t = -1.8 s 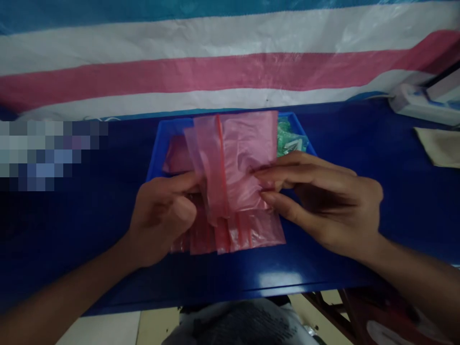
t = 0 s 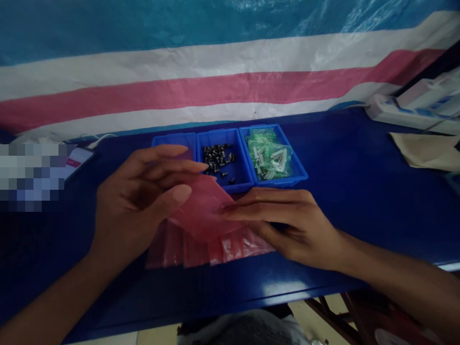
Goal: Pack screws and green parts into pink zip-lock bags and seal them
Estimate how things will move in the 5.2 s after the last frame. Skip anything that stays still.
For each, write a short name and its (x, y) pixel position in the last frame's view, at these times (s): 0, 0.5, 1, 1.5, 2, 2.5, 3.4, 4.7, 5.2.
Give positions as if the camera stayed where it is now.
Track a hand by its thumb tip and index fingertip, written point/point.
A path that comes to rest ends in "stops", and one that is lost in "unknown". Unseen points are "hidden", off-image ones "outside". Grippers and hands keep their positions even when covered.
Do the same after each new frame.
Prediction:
pink zip-lock bag with parts: (203, 208) (168, 150) (178, 163) (175, 163) stops
pink zip-lock bag with parts: (248, 244) (248, 244) (248, 244) (248, 244) (248, 244) (248, 216) (225, 221) (222, 148) (230, 197)
left hand: (200, 187)/(189, 154) (168, 153)/(147, 127) (188, 180)/(194, 179) (193, 167)/(200, 156) (202, 196)/(211, 182) (195, 194)/(210, 186) (181, 273)/(223, 168) unknown
right hand: (249, 214)/(220, 221) (261, 192)/(239, 187) (260, 208)/(240, 220) (226, 280)/(203, 236) (184, 305)/(159, 254) (198, 294)/(171, 249) (221, 231)/(258, 261) (270, 181)/(274, 166) unknown

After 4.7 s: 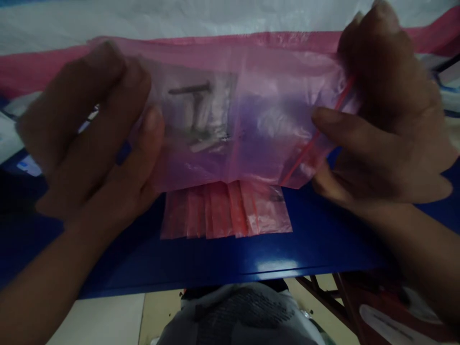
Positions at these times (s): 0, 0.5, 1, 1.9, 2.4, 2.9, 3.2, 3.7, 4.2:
pink zip-lock bag with parts: (234, 115) (246, 161) (248, 128) (239, 166) (240, 173) (263, 163) (119, 77) (175, 127) (182, 130)
pink zip-lock bag with parts: (264, 209) (264, 209) (264, 209) (264, 209) (264, 209) (264, 209) (264, 209) (264, 209) (263, 197)

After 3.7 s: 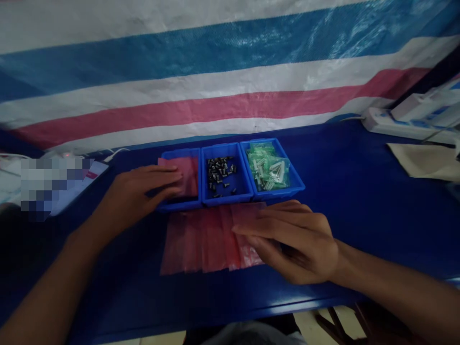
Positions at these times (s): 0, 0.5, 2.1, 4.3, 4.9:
pink zip-lock bag with parts: (244, 235) (249, 235) (240, 231) (221, 183) (212, 207)
left hand: (181, 191)/(181, 179) (186, 185)/(194, 171) (245, 260)/(254, 185) (186, 189)/(177, 185) (201, 219)/(213, 202)
right hand: (249, 235)/(233, 237) (245, 243)/(231, 245) (273, 243)/(265, 263) (270, 185)/(276, 189) (245, 215)/(231, 215)

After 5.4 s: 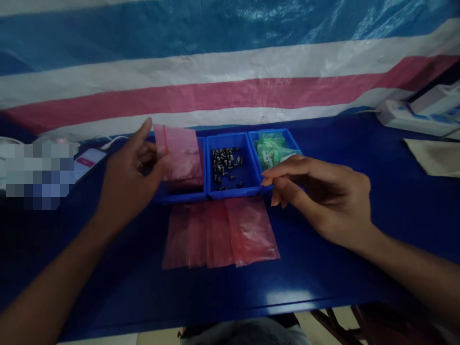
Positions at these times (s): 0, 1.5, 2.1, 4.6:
pink zip-lock bag with parts: (178, 153) (184, 168) hidden hidden
pink zip-lock bag with parts: (250, 230) (242, 225) (236, 171) (181, 145)
left hand: (169, 156)/(151, 117) (239, 255)/(246, 182) (206, 184)/(186, 162) (172, 157)/(168, 150)
right hand: (272, 181)/(260, 181) (274, 244)/(254, 238) (282, 181)/(298, 155) (267, 201)/(247, 187)

